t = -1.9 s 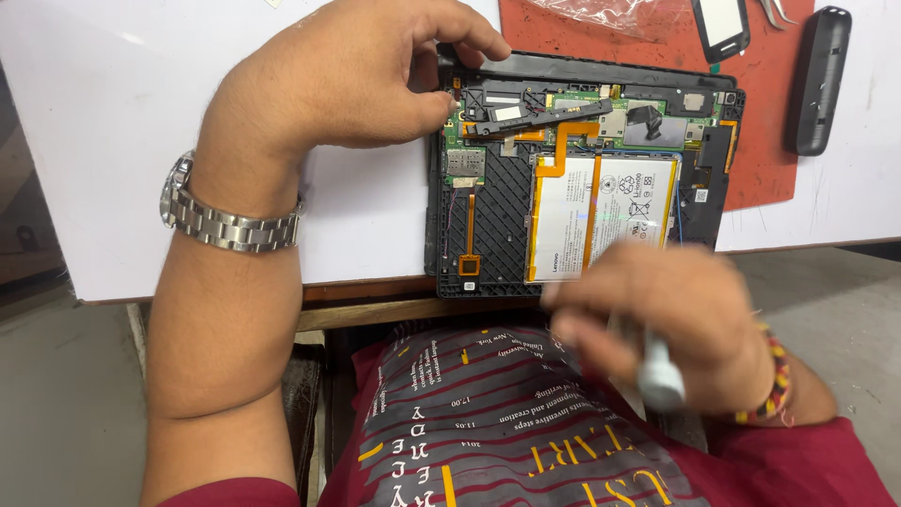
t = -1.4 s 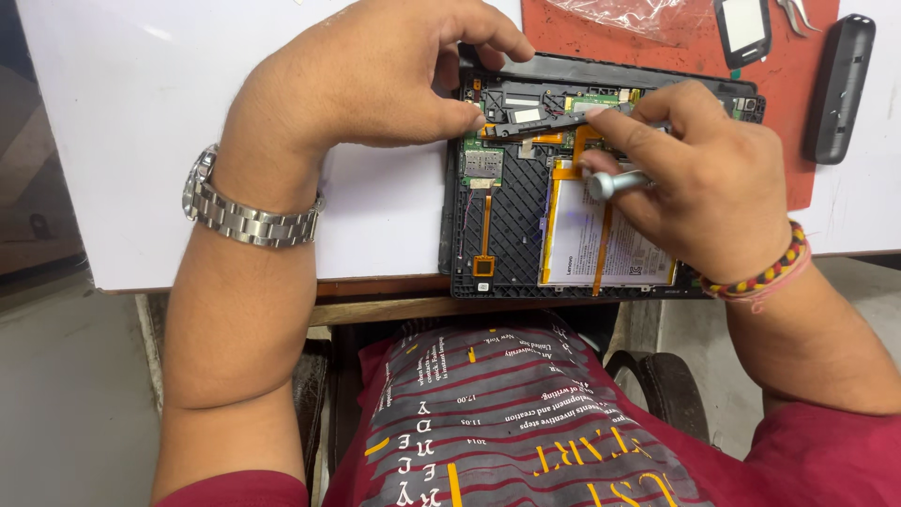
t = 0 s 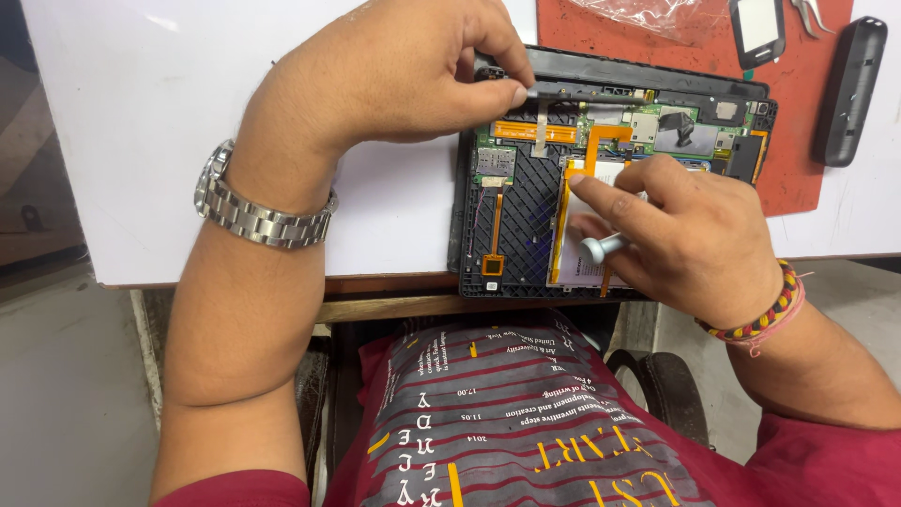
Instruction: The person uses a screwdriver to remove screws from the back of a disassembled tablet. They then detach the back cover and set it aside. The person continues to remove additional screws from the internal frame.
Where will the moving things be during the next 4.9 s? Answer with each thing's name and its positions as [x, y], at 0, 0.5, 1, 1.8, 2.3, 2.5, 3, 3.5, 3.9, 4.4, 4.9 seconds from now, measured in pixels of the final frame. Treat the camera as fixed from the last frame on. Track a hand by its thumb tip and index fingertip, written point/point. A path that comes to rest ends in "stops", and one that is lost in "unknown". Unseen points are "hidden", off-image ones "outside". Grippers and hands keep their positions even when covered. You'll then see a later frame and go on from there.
silver precision screwdriver: [607, 246] [589, 269] [612, 201] [579, 144] [604, 131] [589, 138] [628, 142] [635, 95] [636, 97] [614, 140] [578, 155]
long black plastic bracket: [584, 97] [581, 88] [579, 85] [554, 103] [572, 103] [565, 106] [571, 108] [558, 87] stops
left hand: [508, 98]/[516, 76] [513, 67]/[506, 64] [519, 72]/[517, 64] [510, 126]/[525, 70] [514, 120]/[529, 64] [510, 121]/[526, 68] [512, 120]/[525, 72] [508, 115]/[523, 64] [500, 113]/[516, 71] [512, 102]/[521, 66] [513, 100]/[516, 76]
right hand: [589, 230]/[575, 184] [559, 266]/[557, 208] [574, 180]/[581, 129] [568, 114]/[556, 66] [582, 129]/[573, 56] [587, 138]/[565, 70] [602, 117]/[598, 89] [605, 97]/[599, 51] [612, 100]/[608, 60] [610, 140]/[586, 102] [601, 138]/[558, 112]

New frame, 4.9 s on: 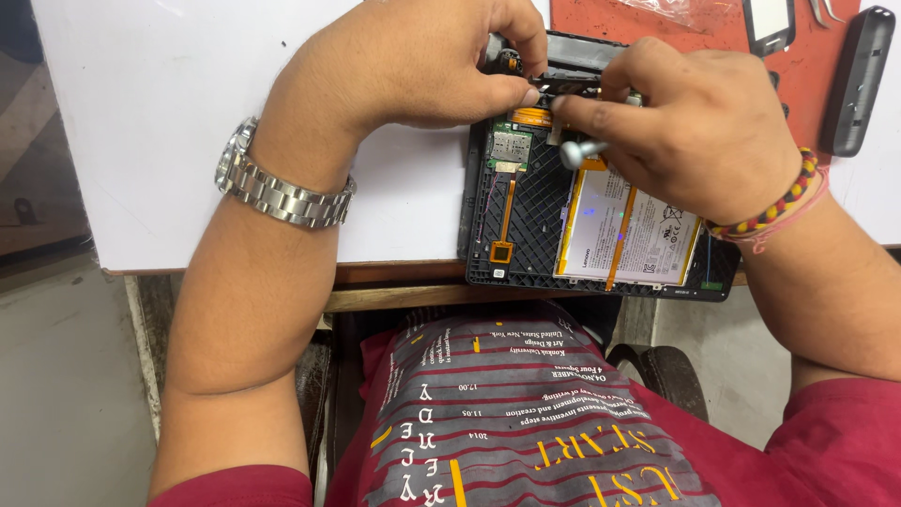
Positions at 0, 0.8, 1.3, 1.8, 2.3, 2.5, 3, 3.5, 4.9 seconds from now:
silver precision screwdriver: [586, 149] [545, 130] [533, 124] [563, 130] [534, 125] [519, 117] [501, 111] [519, 107] [520, 102]
long black plastic bracket: [567, 86] [541, 84] [529, 78] [538, 82] [529, 65] hidden hidden hidden hidden
left hand: [521, 94]/[525, 70] [513, 95]/[521, 69] [508, 97]/[519, 56] [513, 97]/[523, 54] [511, 75]/[536, 43] [508, 70]/[534, 46] [511, 72]/[521, 34] [486, 55]/[479, 48] [499, 48]/[498, 30]
right hand: [608, 132]/[566, 106] [592, 125]/[580, 104] [576, 119]/[582, 98] [606, 121]/[576, 100] [560, 140]/[527, 103] [549, 127]/[515, 101] [520, 121]/[494, 101] [528, 121]/[529, 110] [534, 114]/[522, 97]

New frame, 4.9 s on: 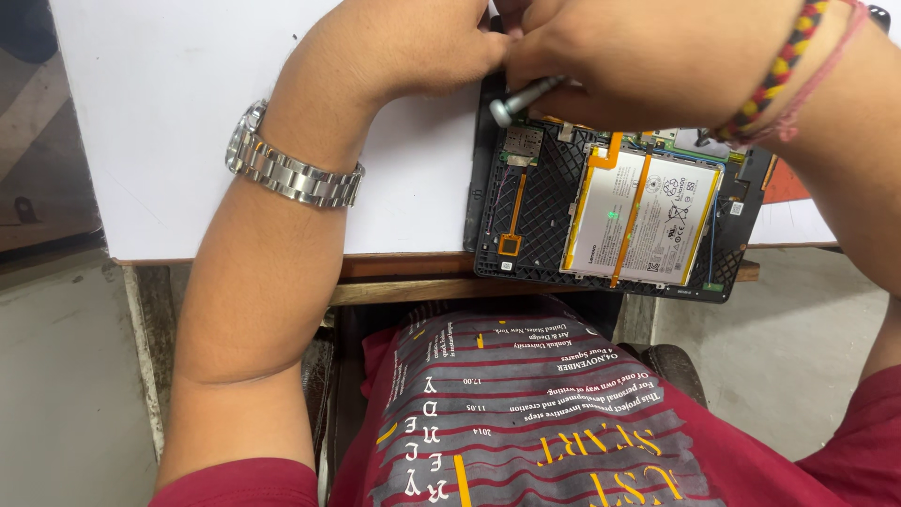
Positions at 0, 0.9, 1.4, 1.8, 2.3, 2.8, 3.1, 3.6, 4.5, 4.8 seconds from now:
silver precision screwdriver: [525, 97] [581, 291] [651, 251] [706, 98] [605, 50] [604, 46] [601, 48] [588, 55] [559, 67] [580, 47]
opened tablet with exposed battery: [621, 180] [625, 174] [649, 150] stops
left hand: [503, 46]/[503, 28] [517, 51]/[528, 18] [510, 51]/[521, 19] [503, 72]/[532, 22] [506, 74]/[527, 27] [508, 74]/[529, 27] [505, 69]/[527, 26] [507, 68]/[526, 30] [510, 65]/[525, 26] [510, 79]/[531, 43]
right hand: [539, 110]/[527, 92] [596, 308]/[579, 266] [658, 267]/[645, 238] [670, 122]/[676, 95] [590, 61]/[599, 48] [591, 61]/[603, 52] [581, 70]/[600, 48] [554, 86]/[586, 45] [570, 91]/[546, 49] [572, 77]/[574, 42]

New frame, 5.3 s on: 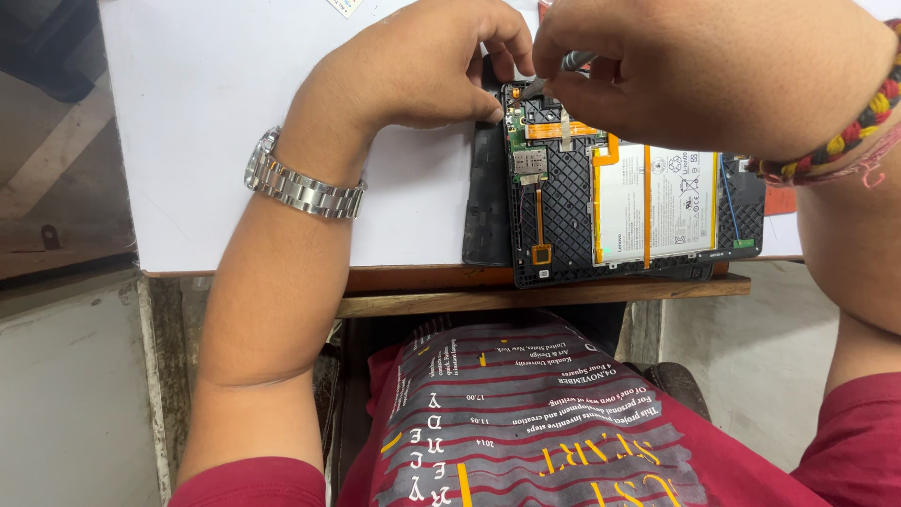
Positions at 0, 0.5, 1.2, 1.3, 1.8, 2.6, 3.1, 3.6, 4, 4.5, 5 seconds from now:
silver precision screwdriver: [566, 68] [571, 62] [582, 54] [582, 54] [583, 53] [553, 70] [553, 73] [569, 61] [705, 151] [813, 220] [827, 204]
opened tablet with exposed battery: [636, 175] [637, 173] [638, 170] [638, 169] [640, 169] [638, 171] [636, 172] [634, 173] [626, 175] [598, 172] [613, 170]
left hand: [503, 112]/[523, 70] [506, 112]/[524, 70] [503, 109]/[525, 67] [506, 109]/[528, 65] [507, 108]/[527, 63] [504, 109]/[522, 61] [502, 111]/[522, 69] [497, 107]/[521, 71] [488, 108]/[513, 67] [467, 90]/[486, 52] [460, 158]/[465, 118]
right hand: [552, 79]/[569, 71] [543, 85]/[561, 58] [551, 83]/[553, 50] [553, 82]/[560, 48] [546, 74]/[565, 43] [547, 90]/[526, 41] [551, 94]/[532, 57] [555, 86]/[560, 47] [678, 166]/[697, 142] [795, 236]/[827, 210] [797, 222]/[808, 196]

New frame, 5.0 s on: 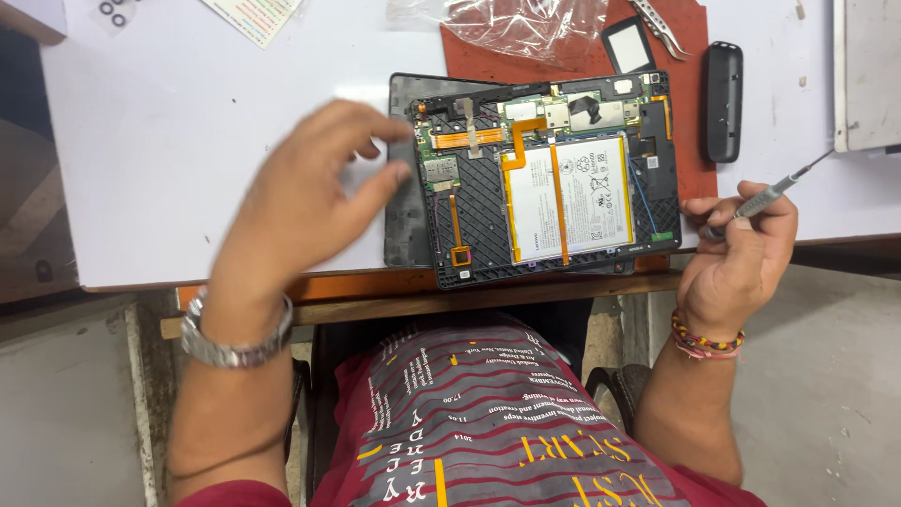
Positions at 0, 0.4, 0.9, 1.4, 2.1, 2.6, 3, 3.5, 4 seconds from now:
silver precision screwdriver: [764, 199] [606, 303] [545, 366] [527, 351] [731, 232] [751, 204] [750, 210] [798, 221] [795, 265]
opened tablet with exposed battery: [546, 179] [546, 179] [546, 179] [546, 179] [546, 179] [567, 181] [570, 185] [621, 160] [674, 153]
black tablet back cover: [408, 190] [408, 190] [408, 190] [408, 190] [408, 190] [390, 131] [398, 139] [431, 170] [457, 176]
left hand: [399, 171]/[400, 135] [472, 336]/[484, 291] [500, 377]/[511, 357] [475, 368]/[484, 336] [460, 293]/[419, 183] [457, 289]/[417, 197] [447, 266]/[416, 194] [418, 277]/[401, 233] [401, 271]/[392, 250]
right hand: [739, 217]/[747, 192] [616, 294]/[628, 279] [558, 397]/[549, 362] [552, 379]/[542, 346] [738, 188]/[706, 203] [701, 212]/[727, 214] [699, 219]/[733, 222] [746, 215]/[782, 230] [798, 215]/[792, 169]

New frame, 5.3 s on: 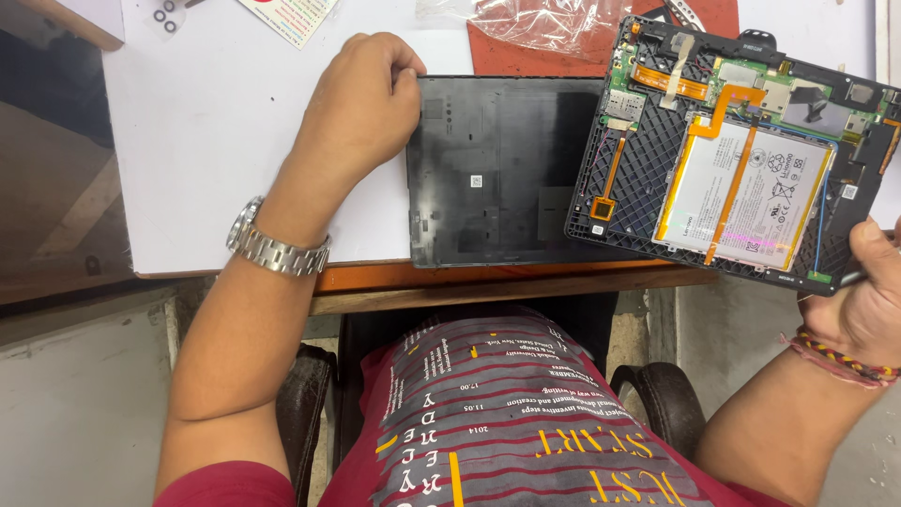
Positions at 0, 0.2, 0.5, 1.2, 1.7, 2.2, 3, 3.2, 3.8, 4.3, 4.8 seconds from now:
silver precision screwdriver: [853, 277] [852, 277] [847, 272] [814, 212] [801, 209] [780, 203] [765, 209] [803, 175] [564, 59] [556, 54] [555, 59]
opened tablet with exposed battery: [739, 158] [736, 157] [725, 157] [620, 177] [615, 178] [607, 179] [588, 183] [596, 177] stops
black tablet back cover: [507, 172] [497, 178] [383, 189] [274, 196] [289, 197] [283, 203] stops
left hand: [404, 71]/[410, 72] [379, 89]/[392, 86] [207, 160]/[226, 149] [134, 287]/[128, 274] [164, 289]/[124, 271] [453, 302]/[434, 256] [488, 291]/[474, 244] [491, 287]/[483, 248] [504, 285]/[510, 234] stops
right hand: [862, 224]/[859, 194] [858, 225]/[855, 191] [847, 227]/[874, 235] [754, 216]/[794, 236] [733, 202]/[768, 226] [720, 204]/[743, 187] [714, 200]/[734, 194] [760, 168]/[744, 180] [542, 70]/[559, 66] [531, 60]/[553, 61] [529, 67]/[553, 63]

